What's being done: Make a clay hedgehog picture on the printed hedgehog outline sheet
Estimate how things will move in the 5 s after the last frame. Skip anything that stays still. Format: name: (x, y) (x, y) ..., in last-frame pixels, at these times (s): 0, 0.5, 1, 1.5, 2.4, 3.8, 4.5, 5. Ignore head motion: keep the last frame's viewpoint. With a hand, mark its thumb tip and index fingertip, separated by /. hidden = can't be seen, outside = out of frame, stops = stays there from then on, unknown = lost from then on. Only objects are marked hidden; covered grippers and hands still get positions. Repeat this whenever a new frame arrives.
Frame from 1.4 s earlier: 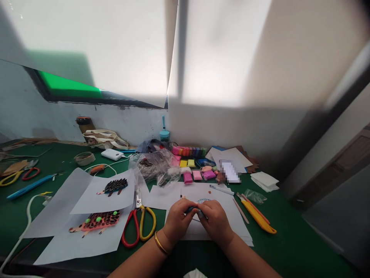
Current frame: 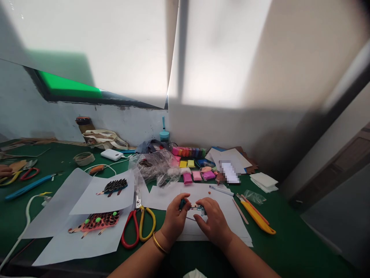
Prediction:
packet of teal clay: (202, 208) (203, 206) (202, 204) (206, 203) hidden hidden (244, 209) (244, 209)
left hand: (189, 203)/(189, 196) (190, 203)/(191, 202) (189, 205)/(188, 205) (183, 200)/(187, 204) (189, 205)/(190, 201) (190, 204)/(189, 201) (193, 193)/(201, 184) unknown
right hand: (196, 214)/(196, 204) (201, 209)/(200, 200) (201, 207)/(199, 202) (205, 205)/(201, 200) (216, 198)/(212, 190) (227, 197)/(227, 192) (170, 252)/(166, 209) unknown

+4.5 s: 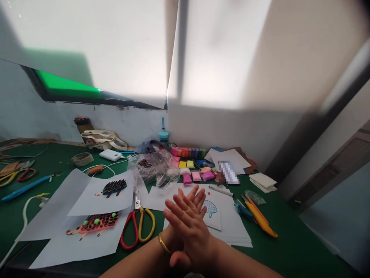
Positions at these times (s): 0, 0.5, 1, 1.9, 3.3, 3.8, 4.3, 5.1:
teal clay piece: hidden hidden hidden (186, 204) hidden (190, 220) (178, 197) hidden

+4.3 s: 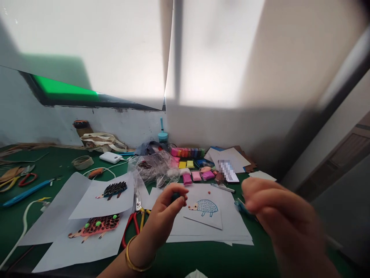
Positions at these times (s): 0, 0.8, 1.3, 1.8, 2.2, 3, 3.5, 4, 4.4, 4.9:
teal clay piece: (176, 198) hidden hidden hidden hidden (200, 208) (197, 208) (198, 213) (225, 200) (225, 201)
left hand: (186, 200)/(187, 195) (179, 179)/(191, 173) (179, 189)/(194, 184) unknown

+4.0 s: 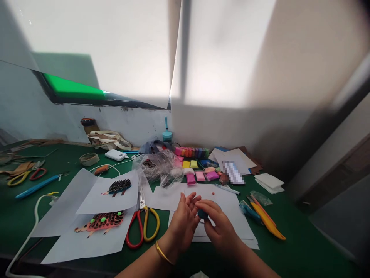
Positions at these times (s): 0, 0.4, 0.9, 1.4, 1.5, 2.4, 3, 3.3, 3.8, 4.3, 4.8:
teal clay piece: (202, 213) (230, 202) (229, 202) (230, 203) (230, 204) hidden hidden hidden hidden hidden (229, 197)
small blank white paper: (168, 198) (168, 198) (168, 198) (166, 196) (161, 192) (157, 196) stops
left hand: (183, 192)/(196, 191) (199, 237)/(201, 235) (194, 238)/(198, 236) (181, 214)/(179, 200) (176, 208)/(170, 201) (194, 202)/(193, 204) (187, 191)/(185, 194) (182, 191)/(184, 194) (193, 225)/(195, 202) stops
right hand: (207, 218)/(196, 204) (227, 203)/(225, 196) (225, 201)/(224, 198) (226, 201)/(226, 200) (226, 202)/(226, 200) (218, 203)/(214, 196) (207, 186)/(206, 190) (207, 186)/(201, 183) (217, 210)/(213, 195) (226, 200)/(223, 191) (228, 196)/(224, 190)

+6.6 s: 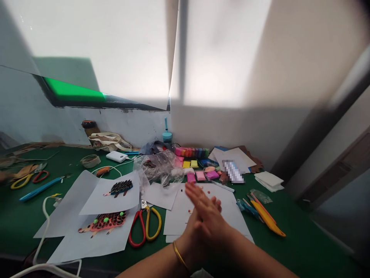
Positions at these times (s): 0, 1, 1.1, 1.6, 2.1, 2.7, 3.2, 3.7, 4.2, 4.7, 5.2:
right hand: (191, 236)/(183, 198) (214, 200)/(209, 185) (213, 206)/(207, 192) (205, 218)/(202, 202) (208, 212)/(204, 207) (204, 214)/(200, 215) (204, 216)/(201, 218) (203, 218)/(200, 217) (205, 217)/(200, 210) (204, 216)/(200, 213) (204, 215)/(203, 218)

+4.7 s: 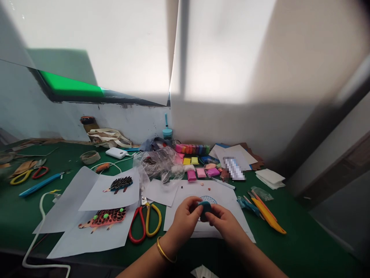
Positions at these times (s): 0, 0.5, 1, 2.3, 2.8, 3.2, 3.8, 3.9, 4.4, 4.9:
left hand: (202, 207)/(202, 199) (203, 206)/(203, 205) (205, 208)/(205, 203) (202, 203)/(204, 201) (203, 201)/(204, 195) (201, 197)/(204, 195) (212, 210)/(209, 203) (210, 206)/(207, 207) (206, 202)/(207, 204) (200, 198)/(203, 194)
right hand: (205, 213)/(201, 209) (205, 211)/(204, 215) (205, 212)/(202, 210) (206, 210)/(205, 211) (205, 212)/(205, 215) (207, 211)/(206, 214) (204, 214)/(201, 215) (204, 215)/(202, 217) (207, 213)/(205, 211) (208, 213)/(206, 215)

